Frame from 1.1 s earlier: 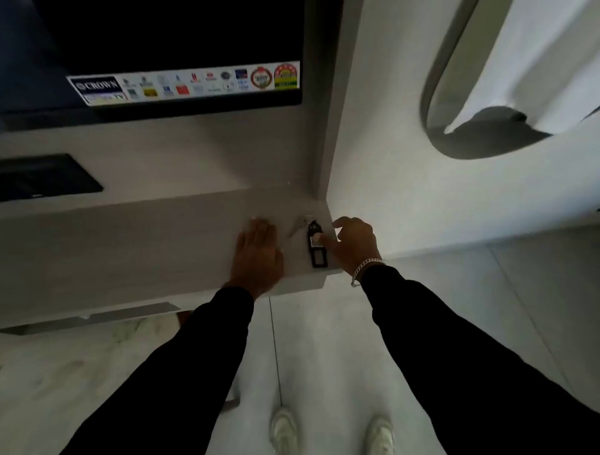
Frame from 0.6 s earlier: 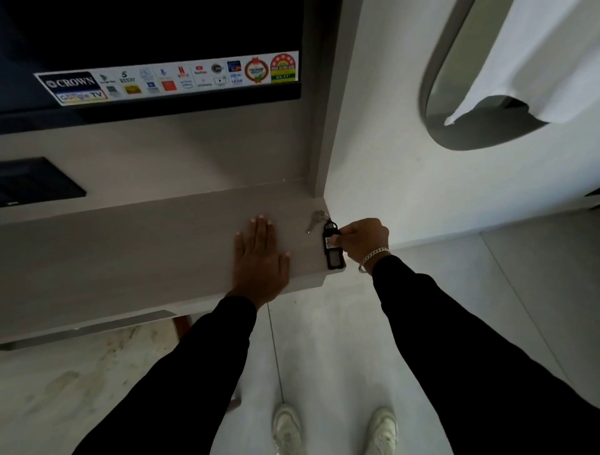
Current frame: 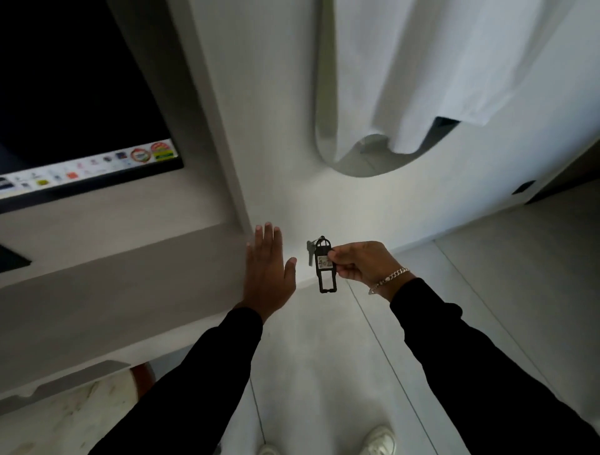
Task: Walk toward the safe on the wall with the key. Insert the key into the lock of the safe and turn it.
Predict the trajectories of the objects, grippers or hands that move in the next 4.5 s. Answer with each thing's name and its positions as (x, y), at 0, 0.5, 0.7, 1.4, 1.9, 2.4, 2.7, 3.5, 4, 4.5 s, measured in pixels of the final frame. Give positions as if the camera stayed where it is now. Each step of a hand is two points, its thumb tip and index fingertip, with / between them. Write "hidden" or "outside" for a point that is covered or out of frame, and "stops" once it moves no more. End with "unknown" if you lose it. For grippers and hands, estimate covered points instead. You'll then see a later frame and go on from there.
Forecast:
key with black plastic fob: (324, 262) (538, 210) outside outside outside outside outside outside outside outside
left hand: (291, 259)/(274, 230) (475, 200)/(473, 169) (541, 174)/(541, 149) outside outside outside outside outside outside outside
right hand: (329, 256)/(330, 256) (542, 203)/(542, 203) outside outside outside outside outside outside outside outside

